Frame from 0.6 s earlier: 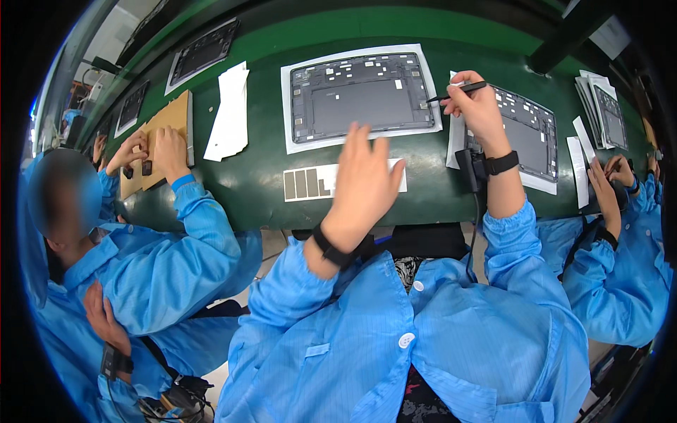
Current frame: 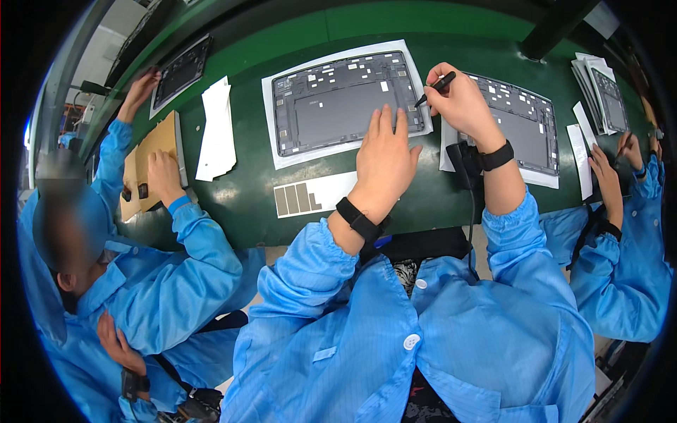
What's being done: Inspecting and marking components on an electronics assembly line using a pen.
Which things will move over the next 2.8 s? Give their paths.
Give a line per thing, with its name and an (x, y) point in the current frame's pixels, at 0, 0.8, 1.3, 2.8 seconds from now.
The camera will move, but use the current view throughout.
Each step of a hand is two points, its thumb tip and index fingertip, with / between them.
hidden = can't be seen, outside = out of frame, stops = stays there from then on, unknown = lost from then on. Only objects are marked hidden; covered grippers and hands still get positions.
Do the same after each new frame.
gray tablet housing on white sheet: (346, 103) (346, 103) (348, 61) (294, 20)
gray tablet housing on white sheet: (514, 125) (514, 125) (514, 125) (432, 110)
black pen-like tool: (436, 89) (487, 114) (476, 153) hidden
left hand: (415, 148)/(400, 111) (332, 111)/(304, 99) (272, 54)/(272, 62) (363, 114)/(347, 111)
right hand: (428, 89)/(433, 86) (474, 106)/(465, 98) (469, 182)/(468, 159) (495, 163)/(491, 134)

